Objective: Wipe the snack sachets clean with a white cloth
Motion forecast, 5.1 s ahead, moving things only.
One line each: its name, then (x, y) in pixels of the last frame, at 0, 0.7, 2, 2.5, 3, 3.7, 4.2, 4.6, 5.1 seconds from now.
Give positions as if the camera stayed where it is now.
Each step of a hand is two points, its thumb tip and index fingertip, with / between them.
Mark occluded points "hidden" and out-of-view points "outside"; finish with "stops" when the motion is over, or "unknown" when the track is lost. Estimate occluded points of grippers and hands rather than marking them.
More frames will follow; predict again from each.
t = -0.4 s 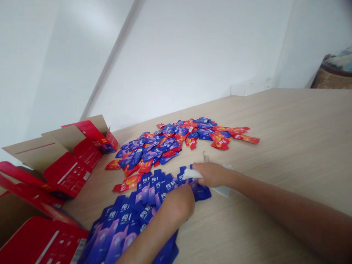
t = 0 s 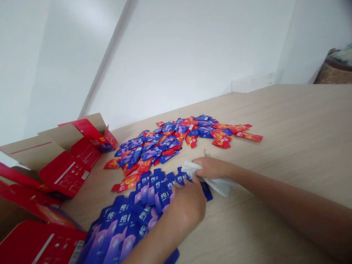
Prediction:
white cloth: (206, 178) (195, 174) (197, 174) (196, 175) (196, 176) (194, 172) (195, 175) (194, 177) (194, 178)
left hand: (199, 197)/(196, 183) (203, 205)/(201, 188) (200, 203)/(198, 192) (196, 203)/(195, 192) (193, 203)/(193, 192) stops
right hand: (198, 175)/(194, 173) (196, 177)/(192, 174) (199, 178)/(193, 172) (198, 180)/(193, 173) (199, 180)/(194, 173) (198, 177)/(193, 171) (197, 179)/(193, 173) (197, 182)/(193, 176) (197, 182)/(192, 176)

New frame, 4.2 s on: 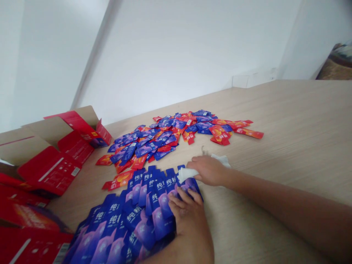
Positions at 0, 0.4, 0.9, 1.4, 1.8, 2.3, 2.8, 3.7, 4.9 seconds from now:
white cloth: (191, 172) (191, 175) (191, 176) (189, 178) (187, 183) (187, 180) (187, 178) (192, 171) (187, 186)
right hand: (194, 177)/(190, 171) (194, 180)/(190, 173) (193, 181)/(189, 174) (193, 182)/(188, 175) (190, 185)/(186, 178) (191, 183)/(185, 176) (191, 182)/(185, 175) (193, 175)/(189, 169) (189, 186)/(185, 179)

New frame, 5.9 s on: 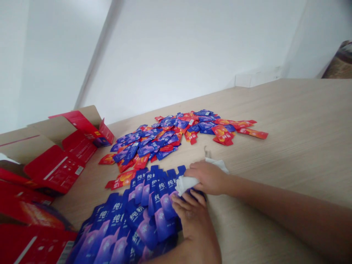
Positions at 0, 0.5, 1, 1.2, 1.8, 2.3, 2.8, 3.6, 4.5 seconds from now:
white cloth: (190, 183) (191, 177) (191, 175) (190, 181) (193, 174) (192, 176) (192, 174) (191, 177) (191, 178)

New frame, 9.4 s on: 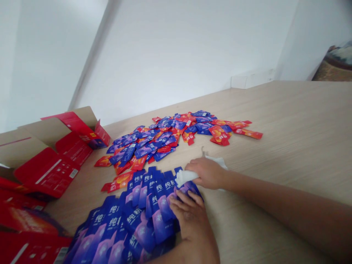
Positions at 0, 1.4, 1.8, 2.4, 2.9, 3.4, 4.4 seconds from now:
white cloth: (189, 176) (189, 180) (188, 184) (187, 184) (188, 181) (189, 176) (188, 179)

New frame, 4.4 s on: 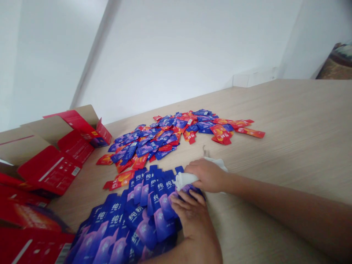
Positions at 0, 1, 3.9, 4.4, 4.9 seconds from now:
white cloth: (190, 178) (192, 170) (239, 178) (231, 178) (220, 176)
red and orange sachet: (221, 132) (221, 132) (214, 179) (208, 193) (209, 194)
right hand: (193, 184)/(188, 177) (195, 174)/(193, 168) (224, 169)/(224, 164) (215, 172)/(214, 170) (208, 173)/(204, 168)

